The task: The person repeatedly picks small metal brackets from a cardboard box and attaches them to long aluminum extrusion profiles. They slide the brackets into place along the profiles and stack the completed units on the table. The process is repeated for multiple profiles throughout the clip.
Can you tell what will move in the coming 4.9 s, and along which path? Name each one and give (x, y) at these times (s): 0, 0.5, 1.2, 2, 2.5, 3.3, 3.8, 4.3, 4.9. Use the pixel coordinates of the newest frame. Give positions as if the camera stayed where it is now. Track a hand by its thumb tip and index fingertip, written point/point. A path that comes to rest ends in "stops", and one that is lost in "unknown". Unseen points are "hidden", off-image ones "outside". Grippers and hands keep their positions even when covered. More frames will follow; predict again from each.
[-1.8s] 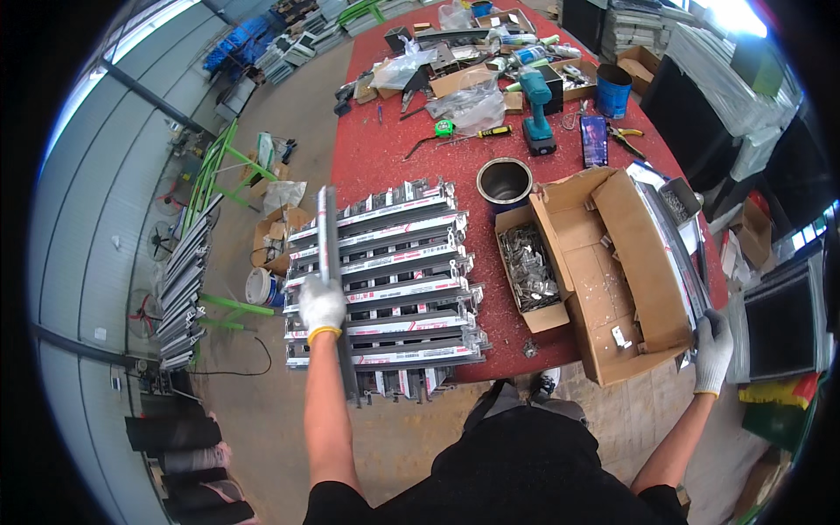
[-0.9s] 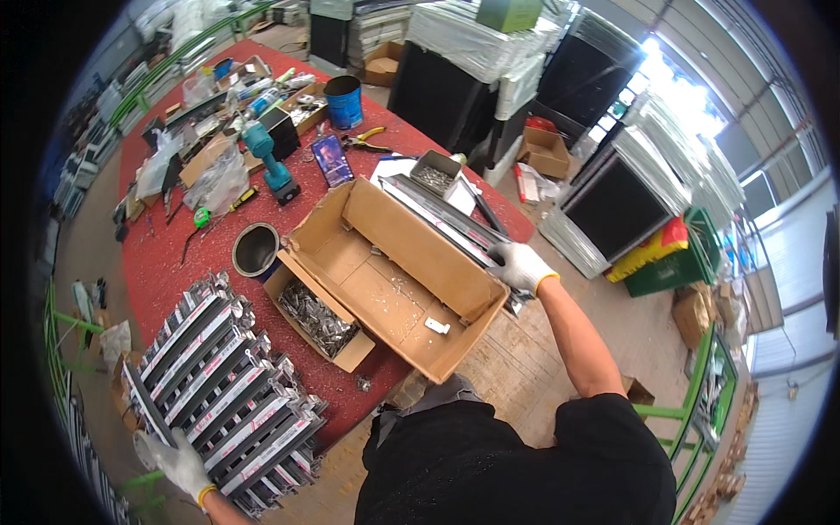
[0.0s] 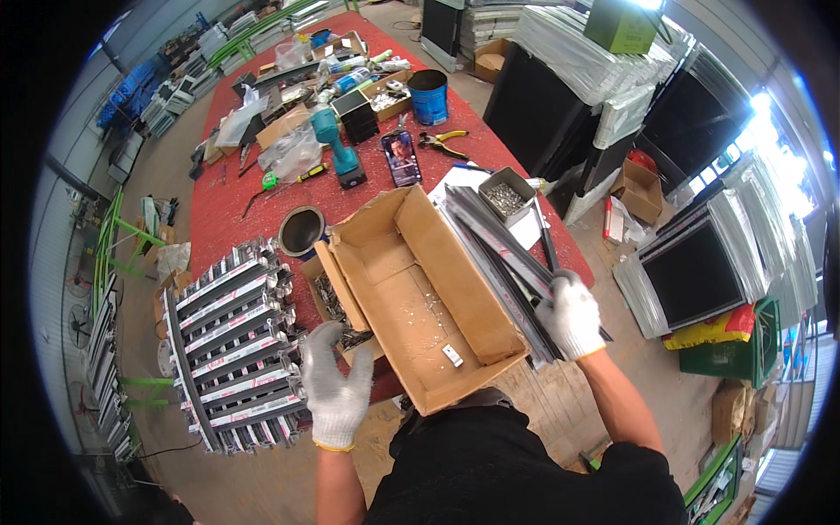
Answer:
gray aluminum profile with label tape: (512, 252) (333, 395) (306, 410) (318, 397) (328, 394) (324, 404) (309, 419) (333, 414) (328, 418)
large open cardboard box: (417, 298) (417, 298) (423, 298) (441, 294) (430, 294) (415, 294) stops
silver corner bracket: hidden hidden hidden hidden hidden hidden (427, 233) (367, 300) (360, 322)
left hand: (360, 352)/(335, 328) (468, 409)/(457, 355) (325, 431)/(316, 412) (333, 414)/(324, 396) (342, 415)/(332, 398) (342, 420)/(330, 404) (329, 432)/(342, 429) (341, 420)/(365, 424) (340, 422)/(360, 434)
right hand: (552, 301)/(556, 288) (487, 393)/(473, 370) (472, 286)/(466, 254) (530, 253)/(531, 241) (494, 281)/(509, 267) (461, 242)/(463, 214) (420, 244)/(429, 237) (366, 304)/(368, 285) (368, 321)/(363, 298)

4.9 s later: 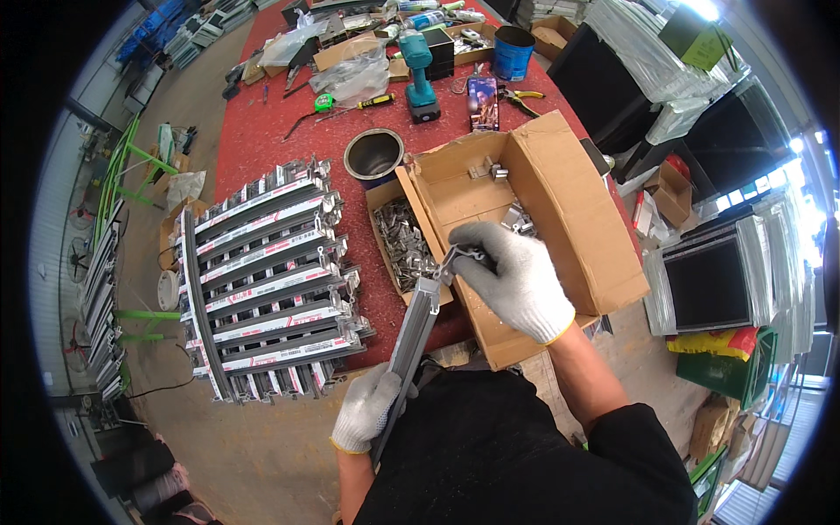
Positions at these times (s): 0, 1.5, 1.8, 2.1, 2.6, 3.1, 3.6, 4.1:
gray aluminum profile with label tape: (402, 367) (404, 364) (365, 361) (329, 375) (341, 372) (356, 378) (382, 367) (390, 366)
silver corner bracket: (453, 260) (421, 281) (390, 274) (326, 295) (343, 301) (364, 303) (428, 305) (438, 305)
left hand: (392, 372)/(408, 387) (402, 378)/(398, 381) (365, 374)/(364, 375) (325, 389)/(326, 382) (338, 384)/(338, 377) (353, 386)/(351, 379) (387, 384)/(366, 369) (396, 386)/(373, 370)
right hand: (463, 259)/(460, 234) (442, 292)/(431, 268) (431, 255)/(421, 244) (405, 258)/(406, 257) (402, 245)/(408, 242) (385, 261)/(389, 249) (438, 262)/(433, 255) (433, 270)/(433, 264)

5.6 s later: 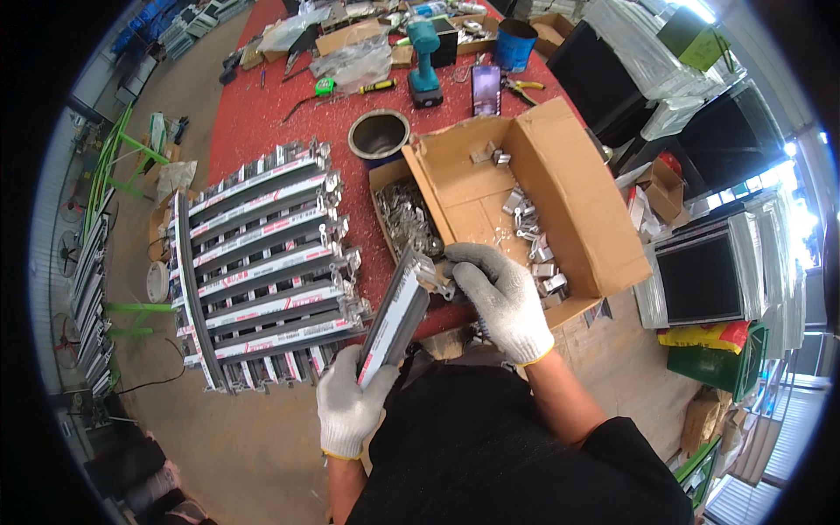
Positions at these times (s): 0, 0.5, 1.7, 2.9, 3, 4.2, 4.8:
gray aluminum profile with label tape: (386, 345) (345, 359) (374, 355) (392, 369) (392, 368) (278, 303) (404, 373)
silver corner bracket: (434, 280) (374, 288) (418, 298) (448, 333) (448, 332) (139, 223) hidden
small thin metal clip: (415, 245) (353, 258) (398, 264) hidden hidden hidden hidden
left hand: (389, 371)/(365, 355) (351, 376)/(336, 361) (375, 379)/(356, 361) (389, 400)/(372, 370) (388, 400)/(373, 370) (207, 274)/(252, 263) (369, 380)/(356, 355)
right hand: (464, 268)/(451, 256) (439, 329)/(436, 321) (460, 307)/(448, 292) (449, 287)/(435, 284) (447, 285)/(433, 285) (370, 357)/(367, 324) (444, 373)/(438, 361)

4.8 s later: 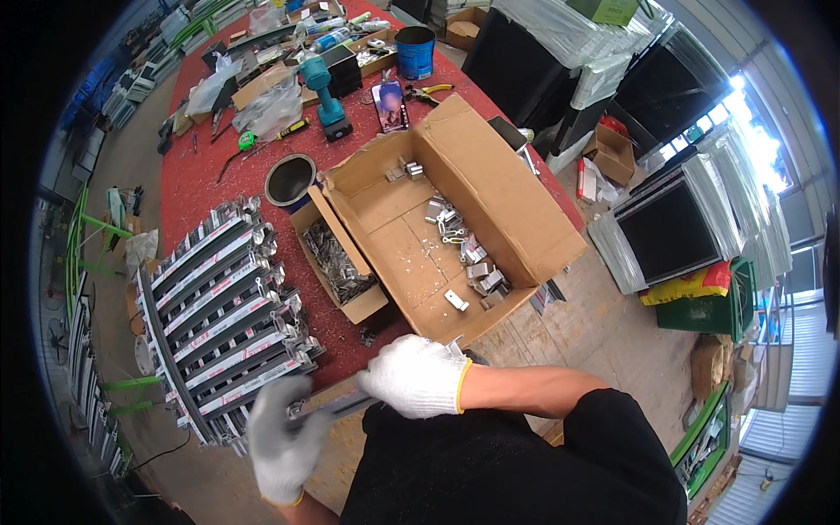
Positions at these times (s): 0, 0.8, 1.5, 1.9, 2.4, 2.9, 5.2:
gray aluminum profile with label tape: (352, 400) (347, 396) (342, 386) (353, 379) (356, 384) (354, 385) (306, 390)
silver corner bracket: hidden hidden (404, 227) (376, 262) (366, 292) (365, 295) (295, 317)
left hand: (317, 412)/(303, 391) (353, 409)/(347, 404) (344, 399)/(341, 395) (354, 399)/(348, 392) (358, 400)/(351, 395) (359, 398)/(350, 395) (311, 404)/(311, 405)
right hand: (393, 393)/(386, 382) (428, 203)/(433, 205) (407, 223)/(392, 222) (379, 267)/(371, 244) (370, 301)/(363, 273) (368, 306)/(364, 279) (339, 270)/(345, 266)

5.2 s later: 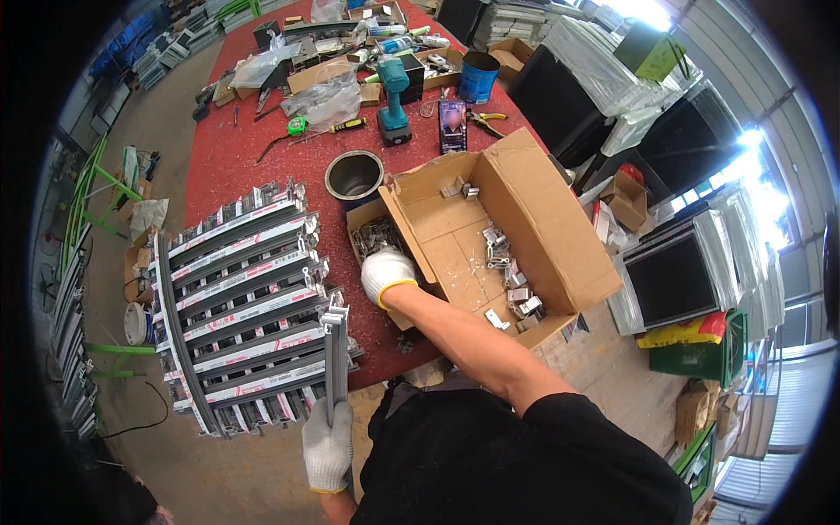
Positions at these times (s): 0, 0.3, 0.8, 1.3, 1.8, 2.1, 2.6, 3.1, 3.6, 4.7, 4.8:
gray aluminum profile with label tape: (336, 391) (335, 388) (338, 387) (342, 388) (344, 392) (344, 396) (339, 399) (350, 399) (369, 400) stops
silver corner bracket: (335, 315) (333, 312) (337, 313) (346, 311) (353, 312) (352, 315) (341, 321) (356, 324) (375, 327) stops
small thin metal clip: hidden hidden hidden hidden hidden hidden hidden (390, 281) (420, 284) (398, 299) (398, 299)
left hand: (342, 405)/(337, 407) (340, 403)/(337, 406) (344, 402)/(338, 401) (347, 401)/(340, 400) (353, 403)/(344, 401) (352, 405)/(342, 402) (347, 407)/(339, 403) (351, 411)/(354, 418) (370, 416)/(376, 424) stops
right hand: (373, 275)/(378, 272) (371, 281)/(376, 278) (385, 271)/(385, 268) (387, 273)/(397, 280) (402, 280)/(398, 269) (395, 276)/(388, 263) (381, 276)/(384, 267) (406, 286)/(394, 273) (438, 277)/(424, 269) (410, 296)/(397, 287) (408, 294)/(395, 287)

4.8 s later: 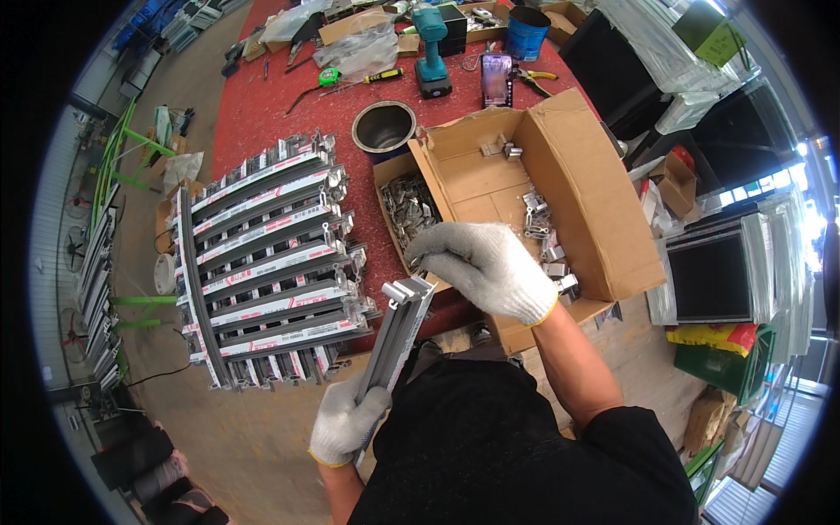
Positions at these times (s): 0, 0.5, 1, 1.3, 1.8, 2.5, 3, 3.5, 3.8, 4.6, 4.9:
gray aluminum profile with label tape: (382, 371) (381, 371) (375, 362) (365, 365) (350, 381) (350, 380) (344, 384) (347, 383) (347, 379) (368, 380) (376, 385)
silver corner bracket: (396, 291) (401, 294) (389, 275) (374, 280) (352, 297) (353, 299) (341, 306) (346, 304) (347, 305) (377, 305) (384, 313)
small thin metal clip: (417, 265) (417, 272) (404, 256) (398, 255) (377, 280) (375, 283) hidden hidden hidden (402, 282) (417, 289)
left hand: (383, 389)/(384, 394) (384, 387)/(379, 393) (380, 382)/(378, 385) (367, 382)/(369, 384) (347, 393)/(354, 400) (349, 392)/(357, 399) (345, 391)/(354, 395) (345, 392)/(356, 395) (345, 392)/(356, 396) (365, 398)/(373, 400) (373, 404)/(379, 408)
right hand: (428, 261)/(415, 252) (429, 271)/(406, 259) (437, 266)/(402, 239) (435, 295)/(424, 273) (443, 307)/(445, 302) (447, 307)/(451, 305) (445, 313)/(446, 307) (431, 315)/(440, 312) (429, 313)/(442, 312) (447, 285)/(436, 275) (435, 279)/(421, 272)

